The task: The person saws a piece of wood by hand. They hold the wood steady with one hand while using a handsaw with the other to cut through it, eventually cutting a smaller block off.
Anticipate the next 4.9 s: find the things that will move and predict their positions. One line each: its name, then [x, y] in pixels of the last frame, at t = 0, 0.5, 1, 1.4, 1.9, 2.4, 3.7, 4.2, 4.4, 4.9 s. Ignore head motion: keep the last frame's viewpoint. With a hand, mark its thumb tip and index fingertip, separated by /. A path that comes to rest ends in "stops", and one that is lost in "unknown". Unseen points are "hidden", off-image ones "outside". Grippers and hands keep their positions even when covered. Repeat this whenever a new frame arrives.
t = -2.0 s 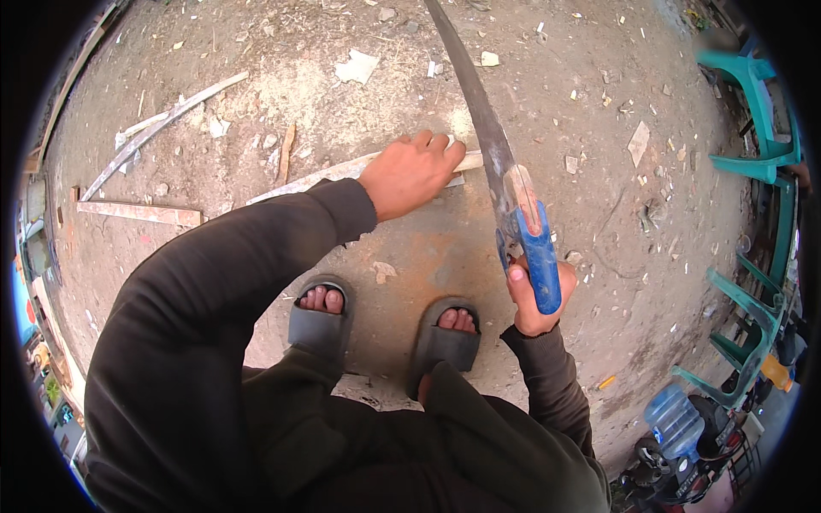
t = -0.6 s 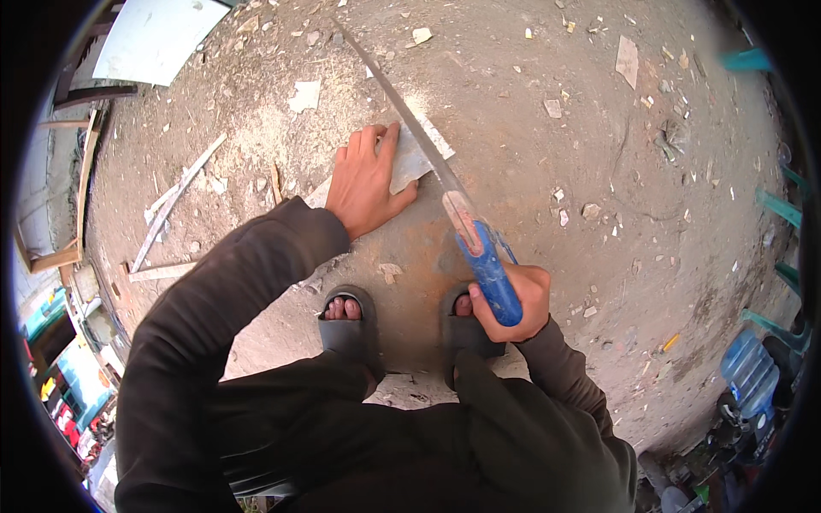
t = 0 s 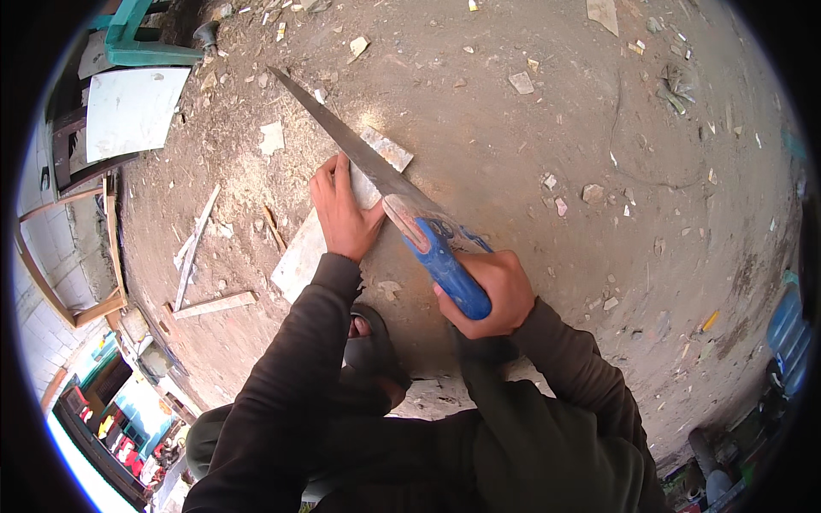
handsaw with blue handle: [391, 186] [393, 189] [391, 183] [389, 181] [435, 191] [435, 205] [421, 201] [424, 205] [445, 224] [426, 194]
pale wooden plank with notched end: [341, 214] [339, 217] [339, 215] [341, 214] [342, 187] [334, 222] [341, 214] [342, 221] [345, 216] [341, 212]
left hand: [392, 194]/[345, 151] [388, 197]/[350, 154] [389, 198]/[349, 154] [392, 201]/[351, 155] [358, 183]/[357, 170] [390, 208]/[358, 153] [402, 198]/[372, 144] [403, 203]/[367, 158] [404, 197]/[366, 155] [399, 194]/[364, 151]
right hand: [445, 291]/[452, 284] [455, 301]/[461, 290] [455, 290]/[459, 280] [451, 287]/[458, 279] [493, 317]/[507, 318] [483, 317]/[496, 317] [456, 306]/[468, 307] [461, 308]/[474, 314] [481, 320]/[489, 323] [483, 305]/[487, 304]

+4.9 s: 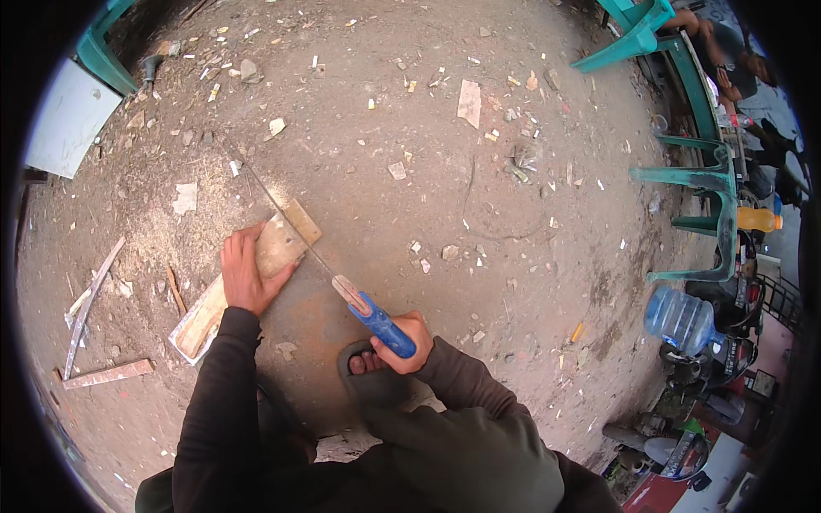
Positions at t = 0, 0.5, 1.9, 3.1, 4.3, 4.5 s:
handsaw with blue handle: [323, 263] [338, 298] [408, 292] [416, 272] [484, 228] [484, 228]
pale wooden plank with notched end: [246, 278] [255, 287] [249, 285] [254, 289] [263, 289] [237, 314]
left hand: [295, 264]/[269, 224] [301, 270]/[272, 231] [304, 262]/[272, 224] [309, 262]/[278, 224] [286, 309]/[267, 245] [252, 344]/[231, 275]
right hand: [379, 349]/[381, 348] [397, 375]/[398, 372] [414, 366]/[416, 361] [438, 384]/[447, 383] [394, 6]/outside outside

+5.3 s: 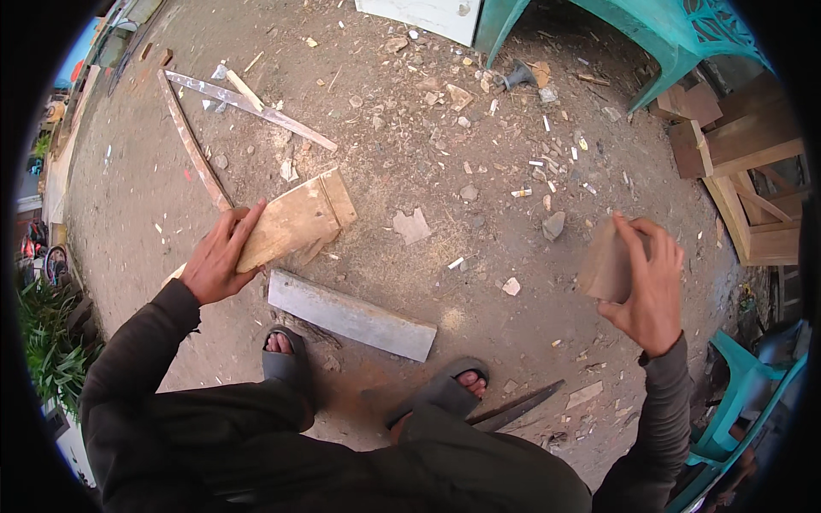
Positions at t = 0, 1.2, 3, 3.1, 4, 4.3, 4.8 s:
pale wooden plank with notched end: [263, 239] [231, 221] [323, 244] [342, 239] [328, 206] [366, 232] [353, 223]
light brown wooden block: [607, 263] [372, 304] [372, 304] [372, 304] [445, 279] [475, 293] [475, 293]
reddish brown wooden block: [690, 149] [686, 161] [448, 317] [462, 335] [383, 412] stops
left hand: [258, 271]/[264, 200] [223, 264]/[215, 191] [322, 269]/[343, 205] [333, 262]/[362, 201] [325, 237]/[343, 164] [355, 256]/[390, 192] [347, 253]/[376, 186]
right hand: [613, 295]/[626, 217] [691, 193]/[705, 170] [486, 296]/[489, 262] [468, 339]/[510, 321] [415, 301]/[476, 280] [440, 354]/[514, 332] [417, 363]/[469, 339]

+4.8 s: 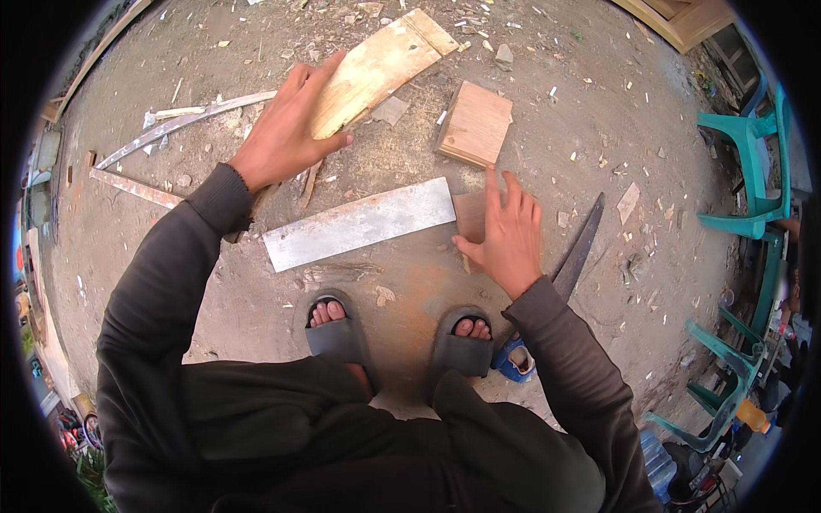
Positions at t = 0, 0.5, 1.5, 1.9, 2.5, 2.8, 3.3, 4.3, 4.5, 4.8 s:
pale wooden plank with notched end: [336, 100] [337, 97] [399, 122] [353, 97] [382, 128] [391, 148] [384, 176] [344, 110] [388, 174] [381, 193]
white painted plank: [361, 223] [349, 218] [486, 176] [467, 143] [407, 195] [441, 199] [480, 173] [465, 149] [457, 111] [459, 116]
reddish brown wooden block: [472, 221] [472, 221] [472, 221] [472, 221] [472, 221] [472, 221] [532, 215] [526, 205] stops
left hand: [342, 138]/[344, 55] [348, 135]/[332, 47] [405, 161]/[384, 49] [367, 137]/[349, 42] [364, 165]/[387, 84] [376, 181]/[402, 118] [374, 210]/[420, 141] [350, 171]/[352, 76] [383, 203]/[411, 119] [386, 220]/[410, 161]
right hand: [465, 240]/[497, 178] [431, 229]/[407, 185] [452, 139]/[490, 86] [441, 154]/[461, 88] [458, 233]/[455, 151] [467, 251]/[525, 188] [526, 241]/[532, 165] [518, 195]/[530, 143] [525, 159]/[536, 112] [557, 193]/[581, 158]

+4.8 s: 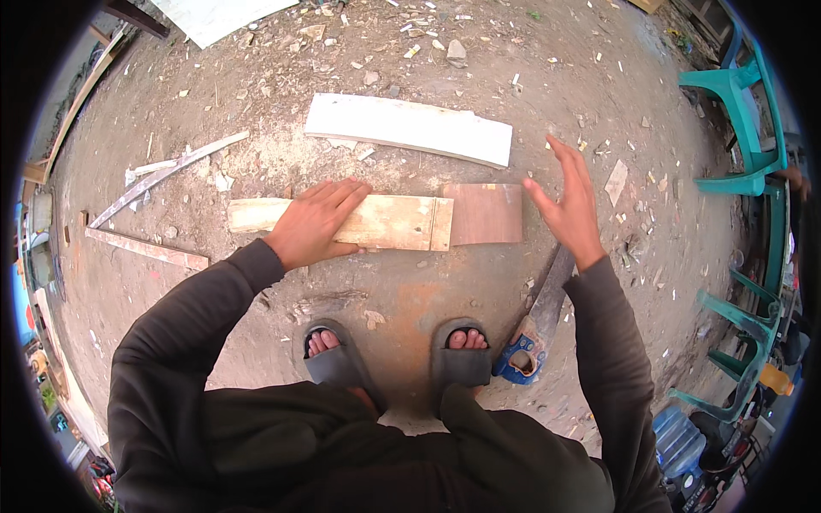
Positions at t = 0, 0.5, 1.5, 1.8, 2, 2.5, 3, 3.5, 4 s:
handsaw with blue handle: [549, 298] [549, 298] [547, 303] [547, 308] [553, 318] [509, 277] [576, 285] [584, 282] [583, 292]
pale wooden plank with notched end: [346, 221] [352, 218] [356, 219] [354, 224] [355, 219] [360, 217] [357, 215] [367, 198] [414, 209]
reddish brown wooden block: [486, 213] [481, 214] [494, 223] [494, 223] [494, 223] [494, 223] [494, 223] [445, 233] [436, 239]
left hand: [358, 246]/[369, 184] [376, 247]/[392, 180] [376, 254]/[397, 177] [377, 256]/[395, 182] [392, 253]/[405, 179] [395, 244]/[403, 179] [355, 251]/[375, 175] [363, 249]/[389, 147] [405, 246]/[431, 162]
right hand: [530, 188]/[551, 146] [500, 244]/[487, 178] [526, 375]/[541, 352] [501, 380]/[517, 360] [514, 379]/[529, 375] [486, 362]/[486, 364] [514, 334]/[542, 331] [467, 244]/[467, 187] [522, 345]/[556, 321]

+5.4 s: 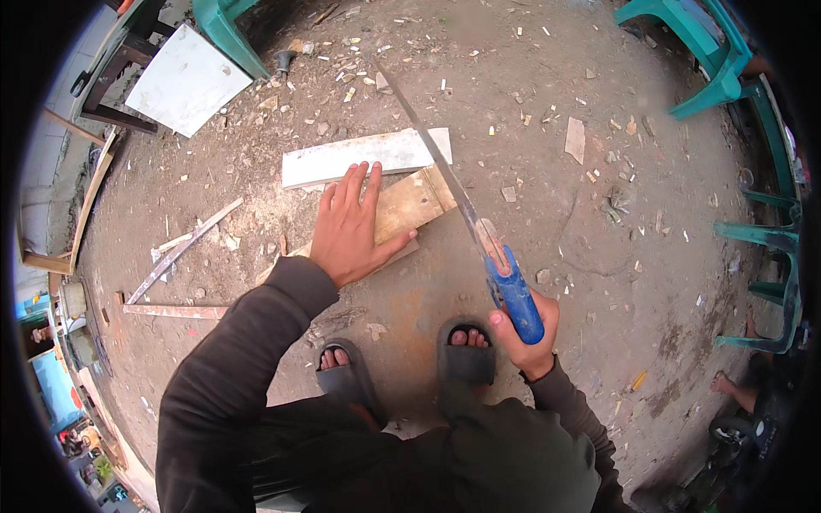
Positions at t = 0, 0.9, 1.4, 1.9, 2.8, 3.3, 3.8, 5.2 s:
handsaw with blue handle: [468, 215] [469, 254] [466, 249] [483, 281] [444, 268] [458, 290] [471, 282] [480, 288]
pale wooden plank with notched end: [362, 224] [367, 230] [365, 231] [364, 232] [339, 244] [332, 251] [338, 249] [348, 252]
left hand: [408, 235]/[377, 167] [401, 245]/[369, 196] [397, 247]/[365, 199] [396, 246]/[366, 198] [379, 203]/[363, 198] [378, 202]/[363, 208] stops
right hand: [494, 316]/[503, 315] [492, 351]/[493, 335] [493, 349]/[490, 332] [506, 366]/[507, 355] [481, 362]/[485, 356] [492, 375]/[496, 372] [505, 374]/[516, 378] [511, 376]/[518, 374]

